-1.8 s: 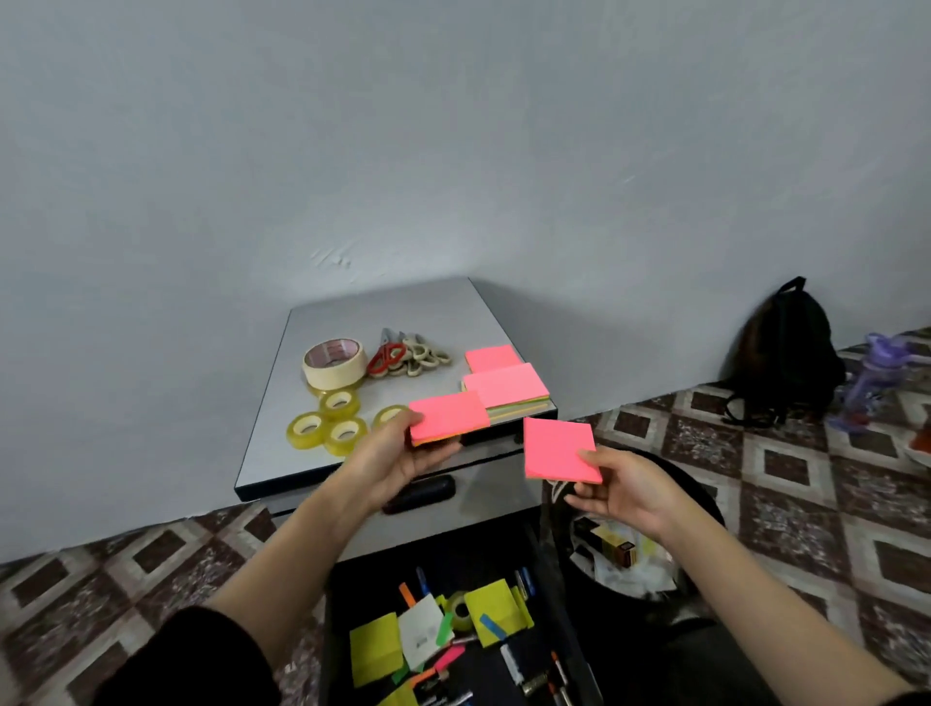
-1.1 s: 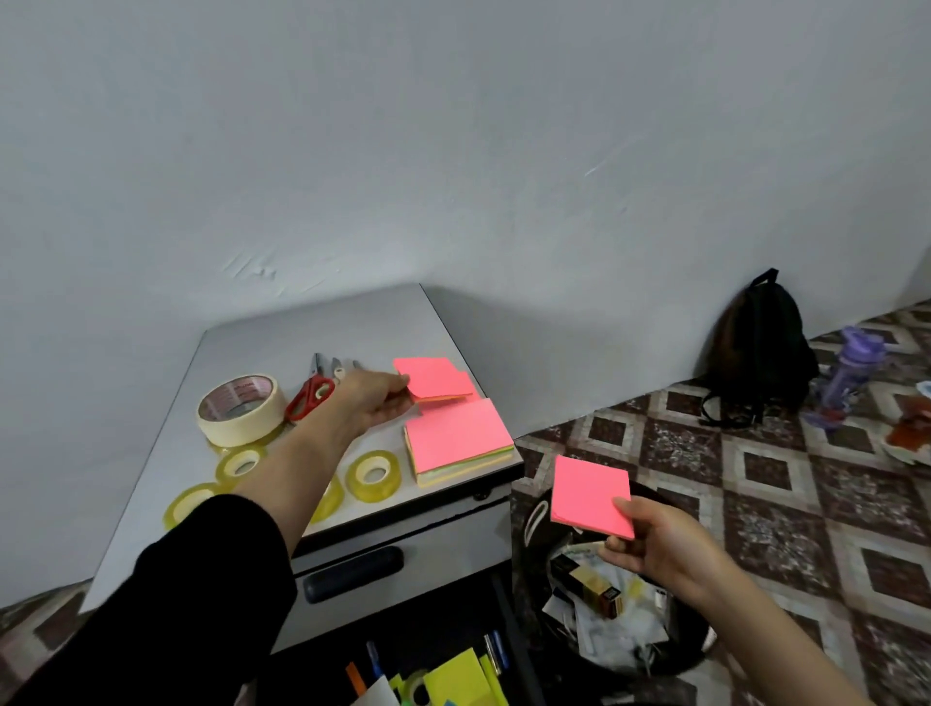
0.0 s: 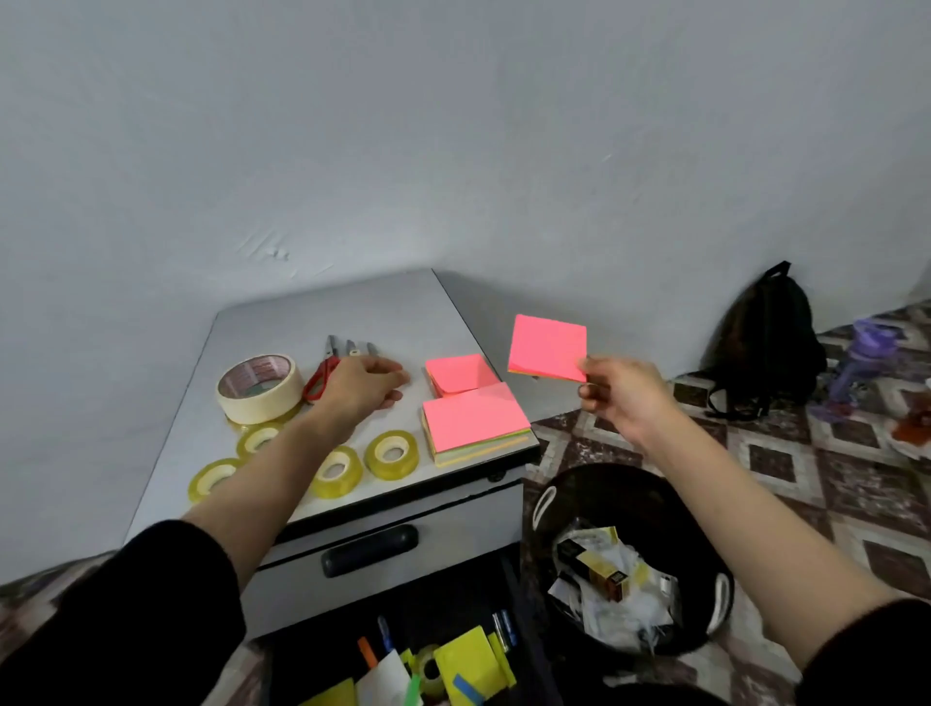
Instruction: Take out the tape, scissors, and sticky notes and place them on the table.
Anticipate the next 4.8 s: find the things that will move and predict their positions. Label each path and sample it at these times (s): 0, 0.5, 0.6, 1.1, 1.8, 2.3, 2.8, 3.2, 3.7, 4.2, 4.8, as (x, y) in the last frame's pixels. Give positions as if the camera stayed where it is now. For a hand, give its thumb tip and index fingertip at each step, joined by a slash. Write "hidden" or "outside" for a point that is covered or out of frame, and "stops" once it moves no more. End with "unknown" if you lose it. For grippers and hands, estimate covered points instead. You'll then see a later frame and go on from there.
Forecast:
small pink sticky note pad: (548, 348) (459, 363) (456, 365) stops
yellow sticky note pad: outside outside outside outside outside outside outside outside outside outside (324, 686)
yellow sticky note pad: (470, 667) (470, 667) (470, 667) (470, 667) (470, 667) (470, 667) (465, 667) outside outside (451, 692) (494, 541)
left hand: (404, 372)/(403, 369) (376, 381)/(377, 380) (375, 380)/(379, 378) (380, 382)/(386, 380) (317, 705)/outside outside outside outside outside outside (330, 620)/(322, 643)
right hand: (573, 369)/(577, 367) (485, 367)/(498, 363) (483, 369)/(497, 365) (491, 367)/(491, 362) (434, 622)/(432, 639) outside (462, 662)/(455, 607) outside/(469, 663) outside (474, 677)/(485, 686) (501, 580)/(507, 543)

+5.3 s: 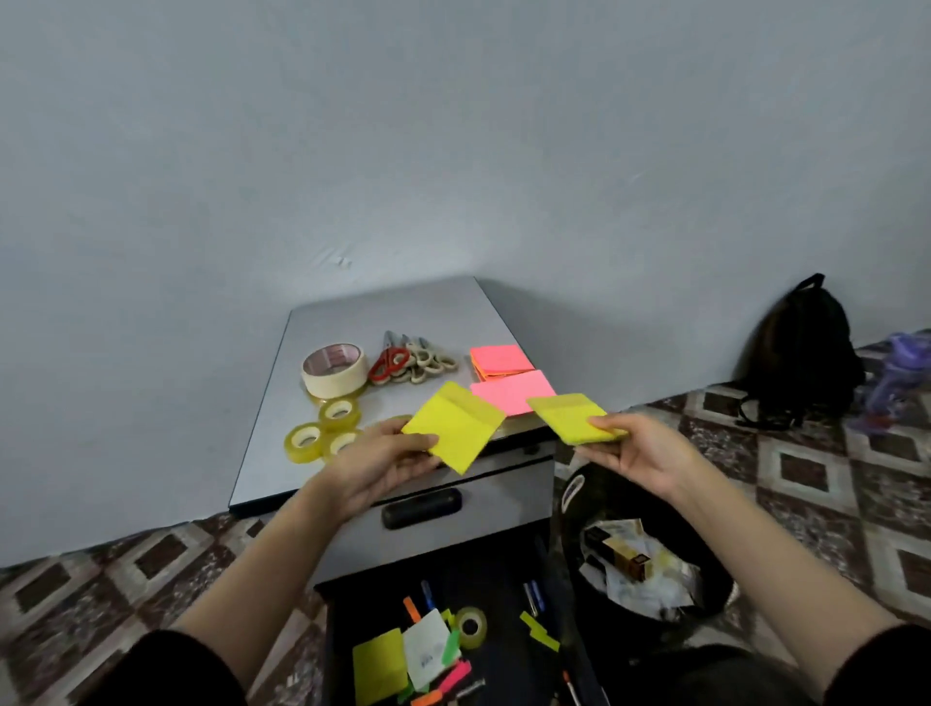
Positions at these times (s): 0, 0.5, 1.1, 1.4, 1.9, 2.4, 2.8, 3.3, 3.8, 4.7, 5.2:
yellow sticky note pad: (454, 425) (492, 329) (504, 349) (505, 348) (500, 355) (500, 355) hidden hidden hidden hidden hidden
yellow sticky note pad: (573, 418) (586, 387) (580, 364) (562, 344) (538, 343) (500, 350) stops
left hand: (437, 440)/(441, 428) (465, 333)/(466, 338) (483, 352)/(469, 357) (497, 374)/(477, 342) (497, 375)/(490, 346) (462, 375)/(450, 338) (463, 367)/(451, 342) (467, 376)/(462, 357) (472, 368)/(465, 356) (375, 657)/(381, 670) (393, 651)/(391, 628)
right hand: (585, 426)/(581, 418) (594, 388)/(590, 378) (602, 381)/(604, 379) (582, 360)/(583, 358) (563, 358)/(562, 354) (523, 357)/(528, 356) (523, 357)/(536, 361) (537, 371)/(549, 372) (541, 378)/(547, 381) (496, 594)/(502, 601) (472, 633)/(464, 639)

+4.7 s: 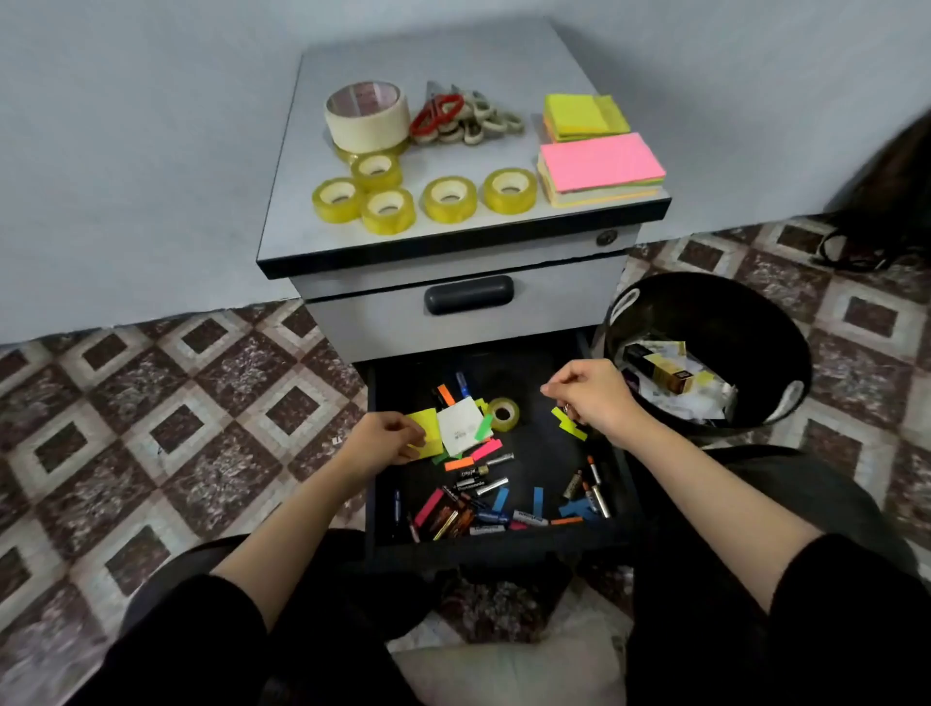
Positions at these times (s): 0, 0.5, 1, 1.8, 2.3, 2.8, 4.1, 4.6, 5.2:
yellow sticky note pad: (423, 432) (428, 435) (436, 487) (428, 474) (441, 432) (495, 339) (582, 120) (576, 125) (577, 151)
white note pad: (463, 426) (463, 426) (454, 441) (485, 444) (526, 420) (613, 309) (711, 231) (646, 92) (586, 119)
left hand: (416, 430)/(422, 441) (429, 431)/(426, 413) (431, 479)/(414, 441) (423, 462)/(413, 455) (430, 444)/(426, 426) (477, 341)/(488, 334) (564, 119)/(549, 113) stops
right hand: (541, 389)/(550, 394) (506, 424)/(498, 428) (466, 434)/(449, 400) (503, 420)/(483, 423) (537, 419)/(550, 394) (639, 304)/(631, 302) (735, 229)/(725, 228) (671, 92)/(670, 88) (608, 109)/(624, 115)

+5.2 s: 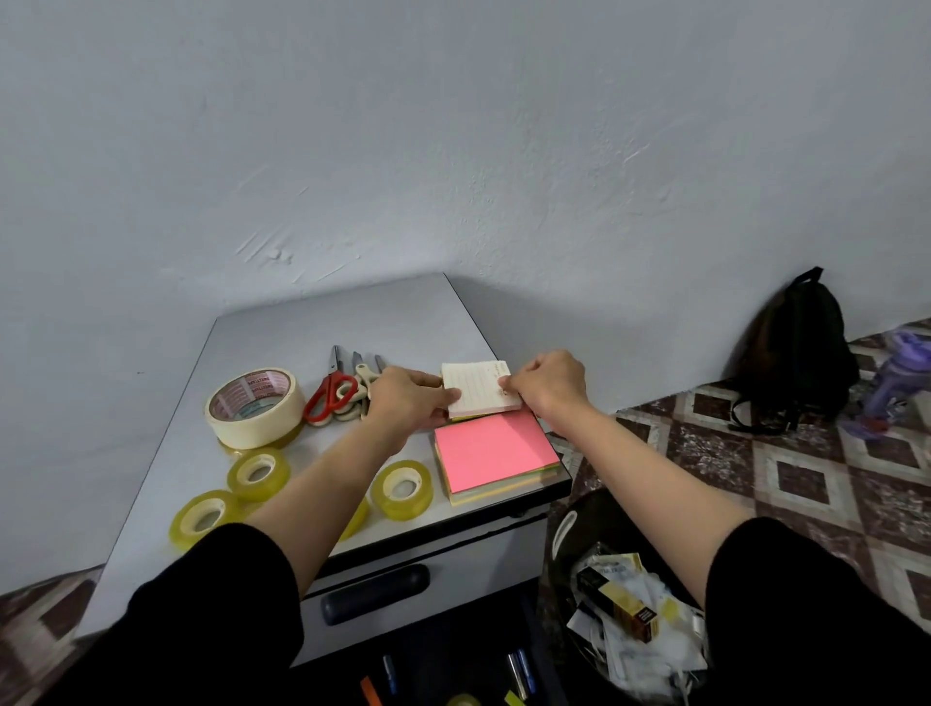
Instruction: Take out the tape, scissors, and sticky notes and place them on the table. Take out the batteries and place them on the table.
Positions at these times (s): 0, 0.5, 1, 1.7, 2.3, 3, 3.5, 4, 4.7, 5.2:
red and black battery: hidden hidden hidden hidden hidden hidden hidden outside (337, 684) (267, 487)
gold and white battery: outside outside outside outside outside outside outside outside outside (380, 548)
left hand: (456, 395)/(443, 386) (436, 379)/(432, 384) (373, 672)/(373, 693) outside outside outside outside outside (325, 698)/(327, 678) (263, 484)/(258, 469)
right hand: (499, 377)/(514, 383) (528, 370)/(527, 375) (476, 603)/(476, 617) outside outside outside outside outside outside/(381, 689) (371, 547)/(366, 521)

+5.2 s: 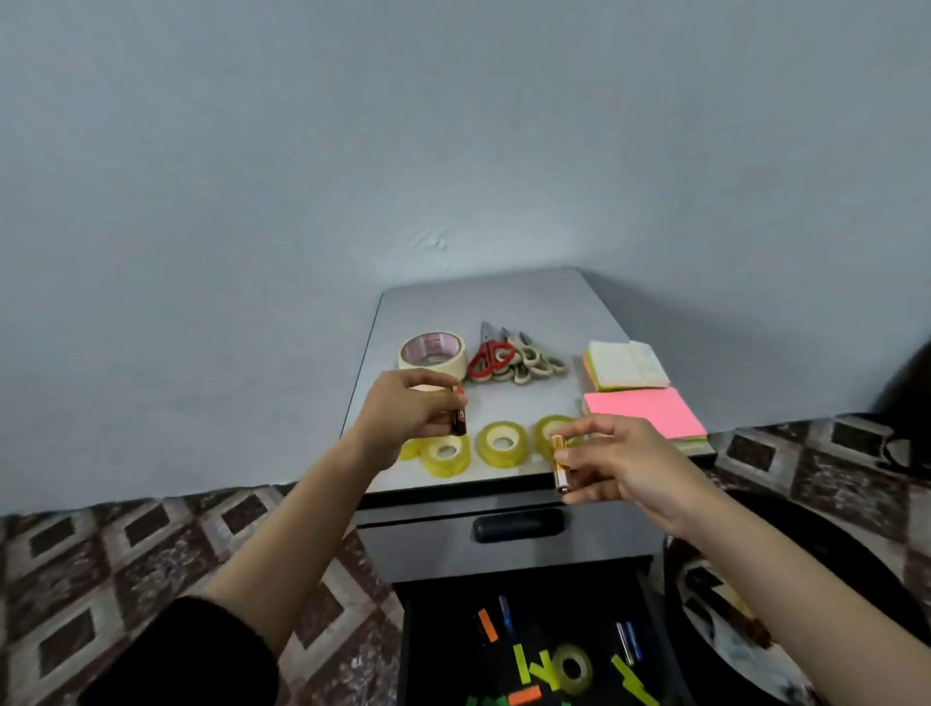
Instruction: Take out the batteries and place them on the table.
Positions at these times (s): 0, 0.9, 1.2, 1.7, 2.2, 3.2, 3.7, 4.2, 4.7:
gold and white battery: (559, 463) (565, 438) (492, 393) (475, 408) stops
blue battery: (506, 614) (506, 614) (506, 614) (506, 614) (506, 614) (503, 608) (509, 652) (502, 700) outside
left hand: (464, 405)/(461, 393) (466, 375)/(466, 379) (421, 443)/(424, 451) (403, 510)/(405, 520) (434, 537)/(437, 546) (507, 623)/(491, 578) (515, 669)/(519, 638) outside outside
right hand: (552, 460)/(546, 442) (553, 436)/(555, 422) (487, 392)/(493, 382) (477, 398)/(485, 392) (458, 449)/(457, 454) (602, 667)/(607, 620) (603, 673)/(590, 629) outside outside

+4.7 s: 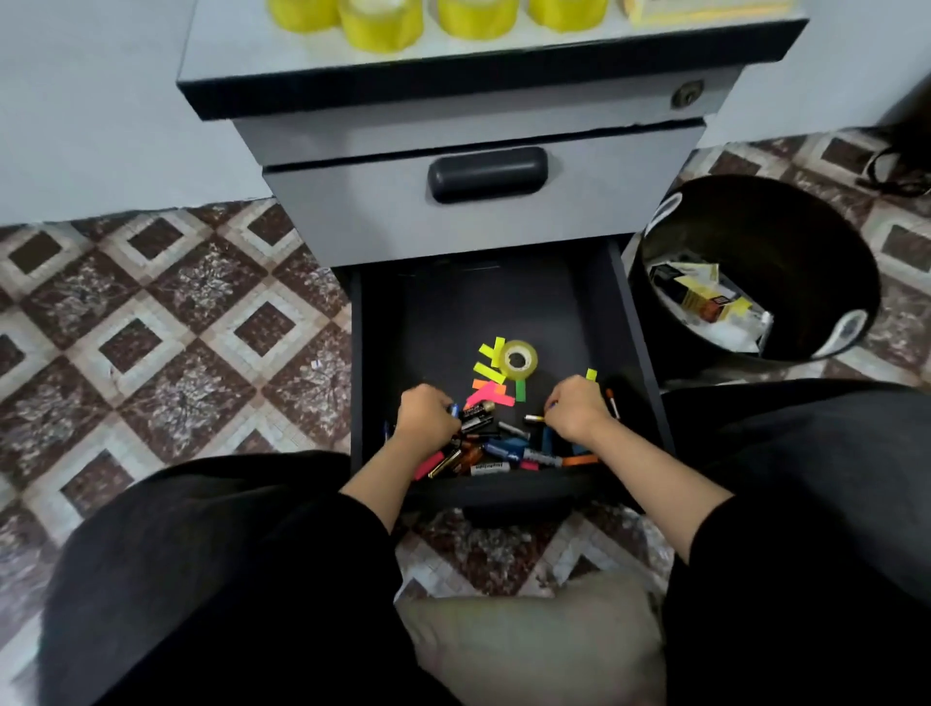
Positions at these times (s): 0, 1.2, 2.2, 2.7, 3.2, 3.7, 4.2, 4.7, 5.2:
blue battery: (454, 412) (454, 312) outside outside outside outside outside hidden hidden
blue battery: hidden (531, 300) outside outside outside outside outside hidden hidden
left hand: (449, 421)/(452, 422) (460, 314)/(459, 290) outside outside outside (460, 269)/(459, 275) (439, 408)/(440, 415) (450, 443)/(445, 430) (455, 450)/(448, 437)
right hand: (555, 414)/(552, 414) (528, 300)/(526, 284) outside outside outside (504, 176)/(504, 189) (542, 382)/(534, 389) (542, 425)/(525, 422) (505, 445)/(502, 436)

